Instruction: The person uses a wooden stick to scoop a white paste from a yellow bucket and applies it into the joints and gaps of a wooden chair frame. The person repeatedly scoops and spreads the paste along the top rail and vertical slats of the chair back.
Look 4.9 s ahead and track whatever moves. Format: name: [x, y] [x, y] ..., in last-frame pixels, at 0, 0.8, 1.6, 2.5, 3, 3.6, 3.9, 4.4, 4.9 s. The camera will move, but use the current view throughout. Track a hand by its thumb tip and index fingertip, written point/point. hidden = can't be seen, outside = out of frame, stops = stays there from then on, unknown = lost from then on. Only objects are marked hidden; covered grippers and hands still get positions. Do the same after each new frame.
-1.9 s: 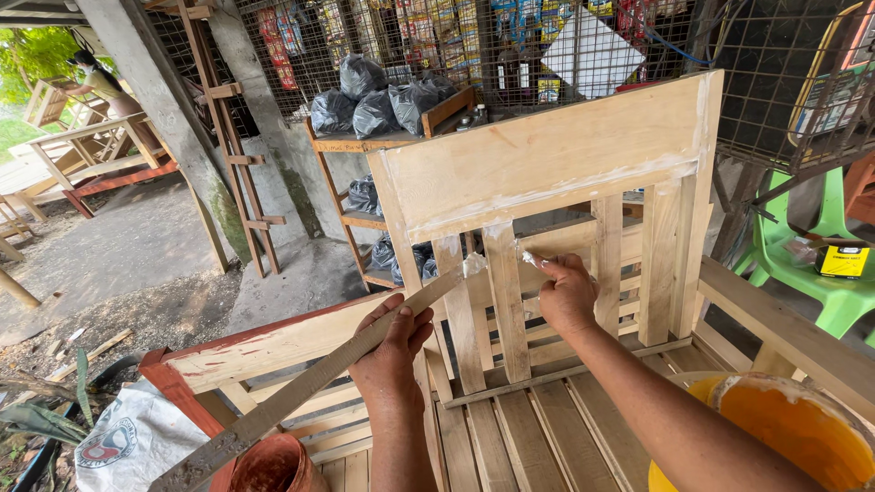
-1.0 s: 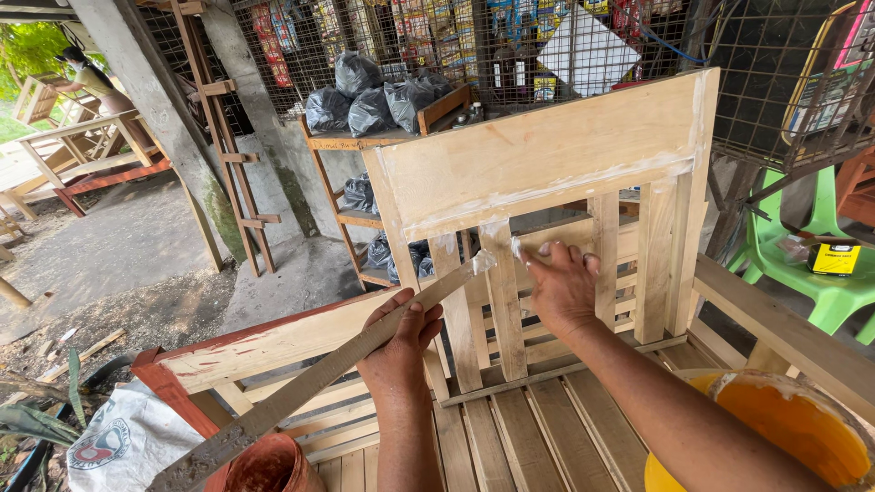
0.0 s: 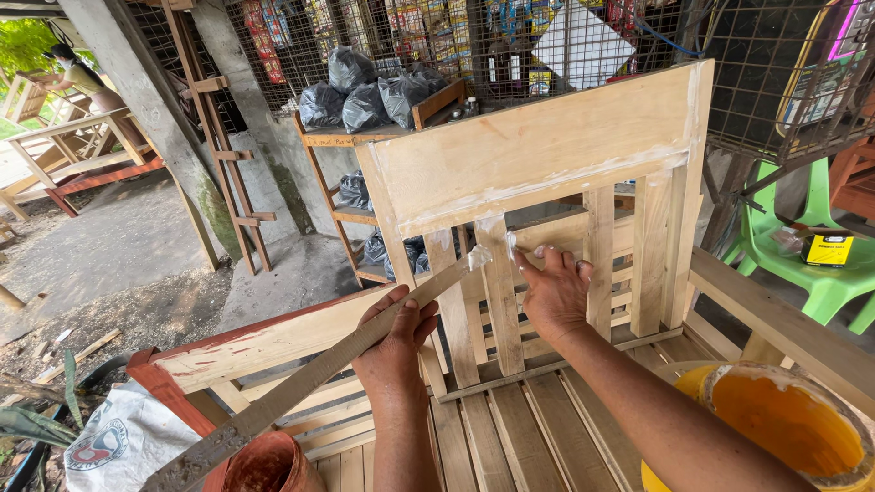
left hand: [409, 302]/[404, 292] [419, 305]/[413, 295] [430, 301]/[424, 290] stops
right hand: [535, 291]/[515, 256] [543, 313]/[519, 291] [542, 318]/[516, 302] [525, 308]/[524, 282] [528, 302]/[523, 273] [530, 312]/[519, 290] [543, 314]/[522, 294] [543, 301]/[519, 290] [547, 310]/[513, 281]

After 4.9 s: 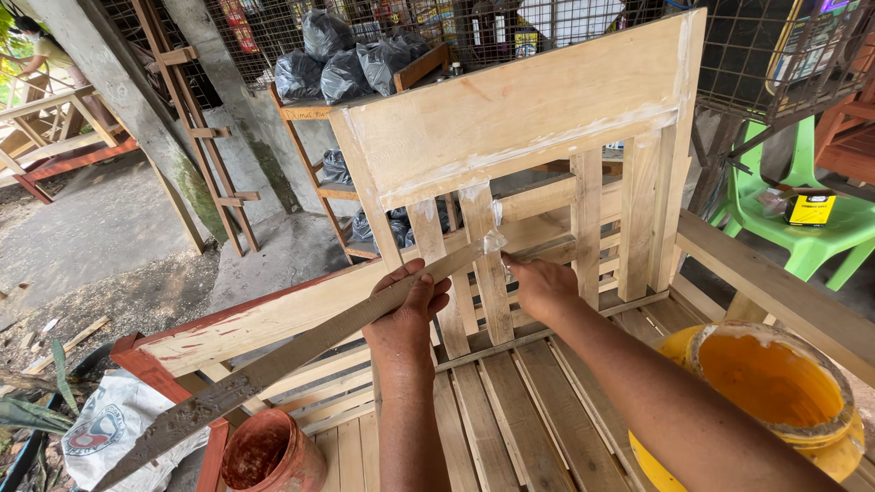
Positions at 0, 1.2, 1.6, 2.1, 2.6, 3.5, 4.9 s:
left hand: [423, 277]/[416, 266] [421, 278]/[414, 267] [429, 278]/[423, 267] [422, 280]/[416, 268] [432, 280]/[426, 267] [425, 281]/[419, 271] [437, 284]/[433, 274]
right hand: [536, 279]/[502, 252] [506, 307]/[516, 263] [516, 316]/[509, 268] [514, 324]/[509, 263] [528, 308]/[511, 265] [535, 302]/[515, 278] [523, 289]/[496, 262]

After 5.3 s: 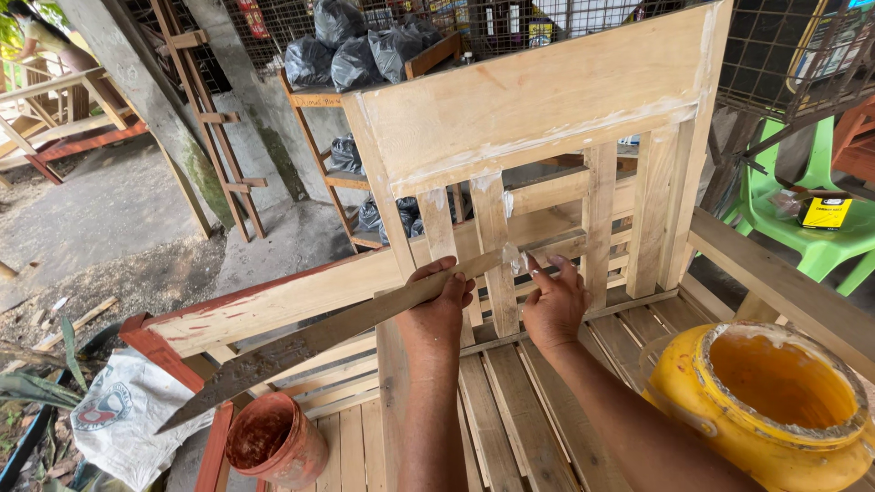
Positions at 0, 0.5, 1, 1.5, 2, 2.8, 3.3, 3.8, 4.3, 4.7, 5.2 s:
right hand: [540, 294]/[525, 260] [523, 317]/[518, 274] [526, 315]/[525, 269] [531, 327]/[529, 273] [528, 329]/[517, 286] [529, 314]/[515, 268] [521, 314]/[514, 270] [519, 299]/[514, 268] [527, 289]/[516, 260] [548, 278]/[530, 247] [549, 278]/[528, 256]

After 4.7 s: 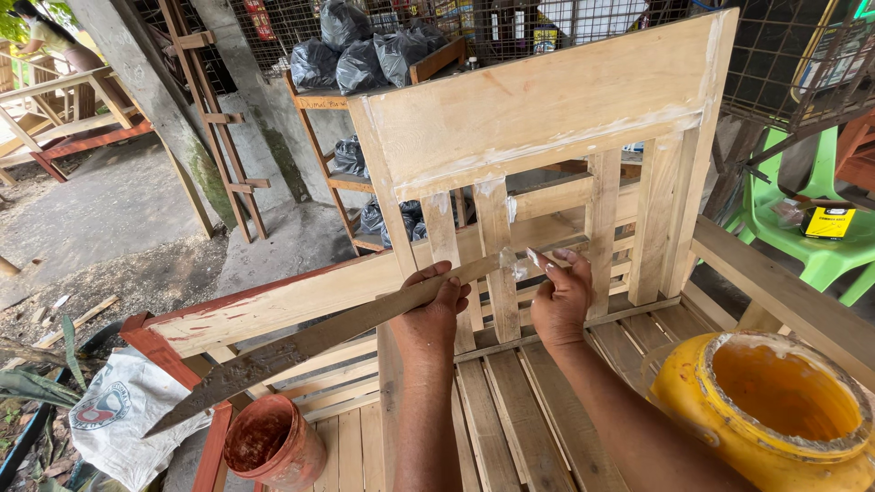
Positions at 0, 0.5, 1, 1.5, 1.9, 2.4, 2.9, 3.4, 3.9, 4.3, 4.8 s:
right hand: [550, 283]/[532, 252] [551, 284]/[530, 261] [535, 294]/[518, 268] [535, 311]/[523, 278] [531, 328]/[521, 279] [527, 328]/[523, 283] [530, 325]/[526, 281] [524, 322]/[512, 278] [532, 316]/[516, 284] [534, 319]/[517, 282] [539, 326]/[528, 297]

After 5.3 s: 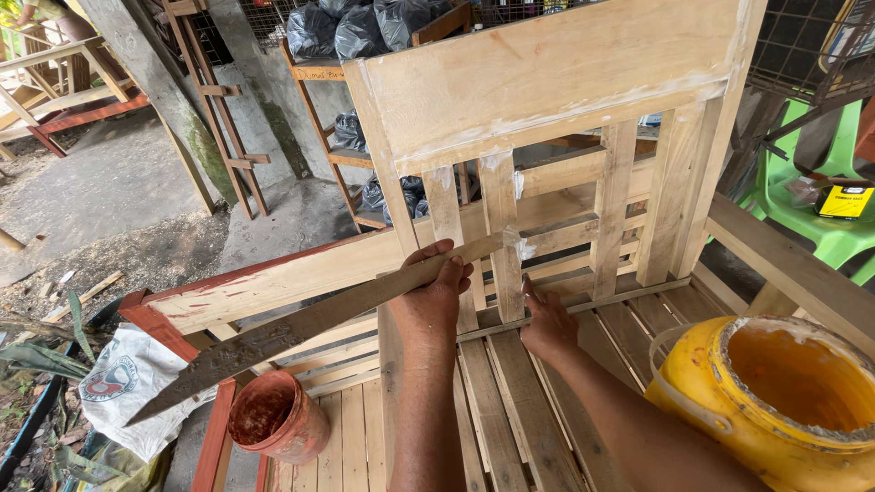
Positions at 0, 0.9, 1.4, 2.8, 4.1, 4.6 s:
right hand: [528, 327]/[526, 275] [533, 320]/[530, 293] [535, 304]/[525, 285] [537, 306]/[528, 281] [537, 308]/[524, 279] [543, 318]/[528, 286]

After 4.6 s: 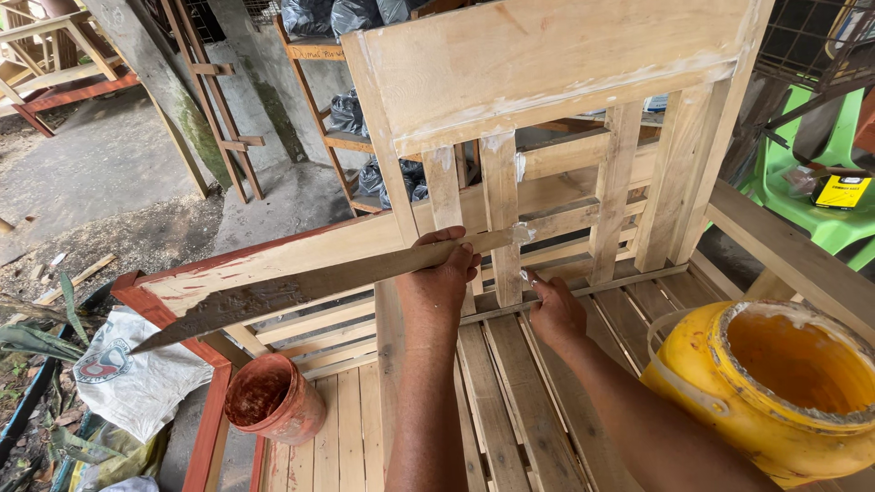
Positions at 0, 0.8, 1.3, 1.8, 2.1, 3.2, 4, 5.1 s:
right hand: [540, 304]/[526, 272] [528, 333]/[534, 284] [523, 334]/[520, 288] [522, 335]/[523, 291] [528, 331]/[529, 289] [529, 330]/[530, 298] [527, 326]/[534, 281] [531, 335]/[522, 294]

